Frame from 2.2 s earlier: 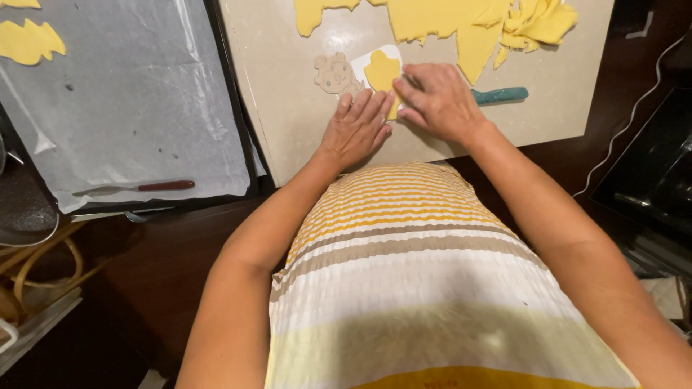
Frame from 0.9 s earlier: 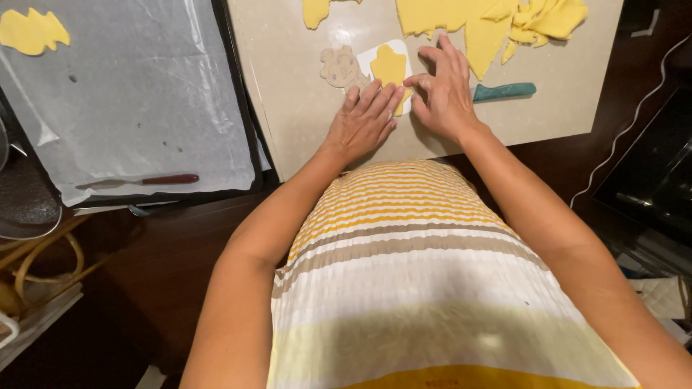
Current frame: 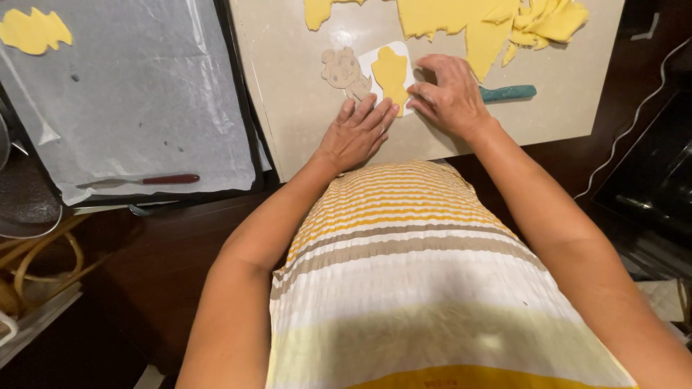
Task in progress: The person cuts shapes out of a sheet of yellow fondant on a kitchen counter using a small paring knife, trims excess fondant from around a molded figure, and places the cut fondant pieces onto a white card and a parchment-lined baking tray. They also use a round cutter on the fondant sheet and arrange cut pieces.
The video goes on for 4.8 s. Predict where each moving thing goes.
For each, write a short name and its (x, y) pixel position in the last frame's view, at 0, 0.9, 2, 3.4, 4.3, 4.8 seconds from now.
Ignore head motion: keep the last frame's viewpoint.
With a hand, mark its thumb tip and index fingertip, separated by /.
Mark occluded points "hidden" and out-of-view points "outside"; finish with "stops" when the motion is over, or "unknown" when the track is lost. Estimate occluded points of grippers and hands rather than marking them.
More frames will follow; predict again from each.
paring knife with teal handle: (488, 96) (481, 99) (456, 123) (477, 120) stops
left hand: (385, 136)/(394, 108) (383, 130)/(394, 105) (386, 137)/(403, 110) (386, 139)/(391, 100) (385, 121)/(384, 111) (386, 114)/(380, 110)
right hand: (410, 106)/(415, 90) (472, 113)/(485, 88) (450, 124)/(450, 114) (394, 132)/(393, 87) (402, 126)/(395, 93) (400, 133)/(394, 97)

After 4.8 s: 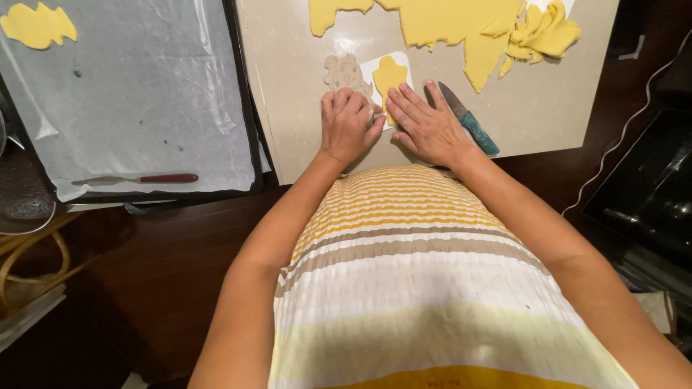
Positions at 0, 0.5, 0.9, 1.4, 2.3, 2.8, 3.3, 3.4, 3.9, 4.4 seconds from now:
left hand: (381, 117)/(376, 113) (376, 127)/(380, 114) (375, 130)/(379, 116) (386, 113)/(384, 111) (385, 111)/(384, 105) (382, 133)/(388, 108) (386, 139)/(388, 106) (386, 139)/(388, 106) (387, 134)/(391, 101) (389, 131)/(393, 100)
right hand: (395, 137)/(390, 102) (392, 137)/(386, 105) (394, 138)/(386, 110) (401, 121)/(396, 90) (426, 102)/(421, 93) (414, 110)/(407, 91) (407, 128)/(406, 94) (407, 129)/(407, 94) (412, 123)/(414, 86) (406, 122)/(405, 91)

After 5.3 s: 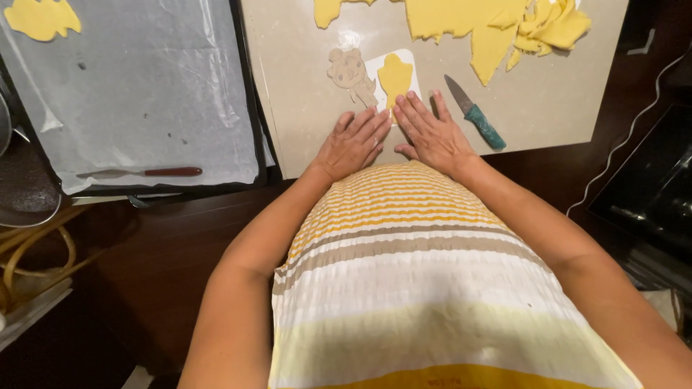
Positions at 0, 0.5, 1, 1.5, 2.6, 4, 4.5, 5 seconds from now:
small white card: (382, 92) (382, 92) (382, 92) (382, 92) (382, 92) (382, 92) (382, 92) (351, 88)
left hand: (381, 146)/(388, 124) (386, 142)/(394, 109) (379, 129)/(376, 93) (391, 134)/(392, 92) (379, 103)/(383, 75) (386, 119)/(380, 76) (389, 122)/(379, 76) (372, 99)/(361, 57)
right hand: (397, 150)/(398, 108) (400, 133)/(402, 91) (386, 128)/(388, 81) (393, 113)/(396, 67) (414, 93)/(411, 66) (409, 116)/(407, 72) (407, 108)/(412, 60) (394, 83)/(406, 64)

